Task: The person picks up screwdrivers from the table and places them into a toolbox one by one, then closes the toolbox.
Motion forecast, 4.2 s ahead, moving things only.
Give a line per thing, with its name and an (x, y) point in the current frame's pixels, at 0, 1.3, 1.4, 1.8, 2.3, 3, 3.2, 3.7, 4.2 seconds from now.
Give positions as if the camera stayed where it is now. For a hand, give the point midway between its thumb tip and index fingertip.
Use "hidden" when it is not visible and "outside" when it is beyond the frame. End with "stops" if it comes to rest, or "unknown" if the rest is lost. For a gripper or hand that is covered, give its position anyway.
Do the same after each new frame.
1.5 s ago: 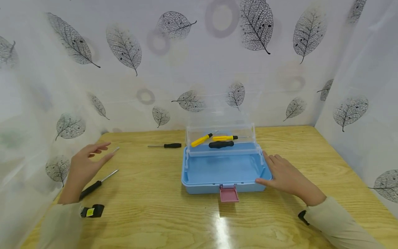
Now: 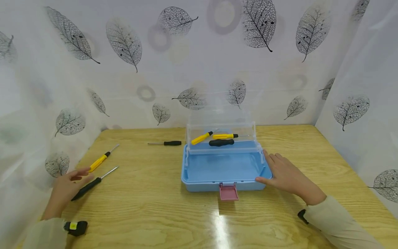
left hand: (91, 173) (90, 183) stops

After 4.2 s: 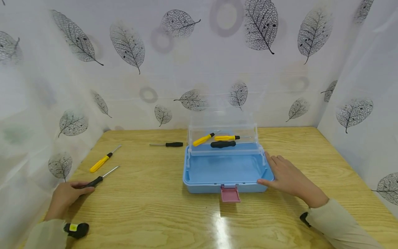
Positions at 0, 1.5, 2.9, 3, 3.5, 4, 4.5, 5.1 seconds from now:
large black-handled screwdriver: (97, 181) (106, 170) (126, 161) (127, 160) (135, 158) (143, 154) (149, 151) (156, 148)
left hand: (91, 186) (101, 176) (122, 166) (123, 165) (131, 162) (139, 158) (144, 155) (152, 152)

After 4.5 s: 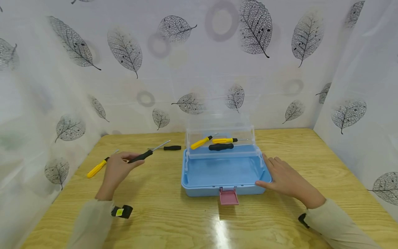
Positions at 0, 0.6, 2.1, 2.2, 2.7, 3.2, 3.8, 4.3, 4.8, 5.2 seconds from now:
large black-handled screwdriver: (147, 154) (154, 152) (180, 147) (181, 146) (191, 145) (199, 142) (212, 138) (220, 137) (229, 140) (231, 143)
left hand: (142, 158) (150, 155) (175, 150) (177, 150) (186, 149) (194, 145) (207, 141) (215, 140) (224, 142) (227, 145)

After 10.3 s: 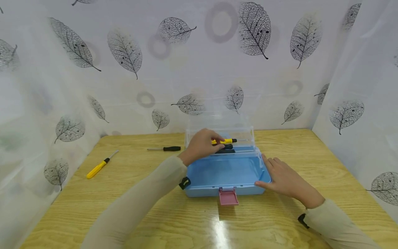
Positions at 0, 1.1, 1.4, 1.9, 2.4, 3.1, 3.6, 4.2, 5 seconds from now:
left hand: (224, 145) (196, 131) (180, 127) (162, 127) (137, 129) (113, 134) (103, 141) (100, 147) (96, 157)

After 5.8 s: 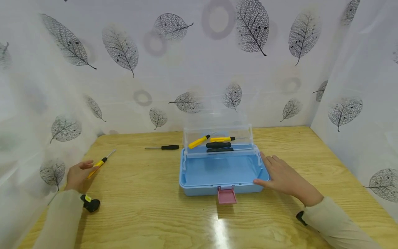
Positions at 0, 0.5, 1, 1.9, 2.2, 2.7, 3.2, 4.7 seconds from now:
yellow-handled screwdriver: (99, 164) (99, 164) (99, 164) (99, 164) (99, 164) (99, 164) (98, 162) (119, 146)
left hand: (93, 164) (94, 166) (95, 168) (94, 170) (93, 170) (92, 170) (93, 167) (114, 150)

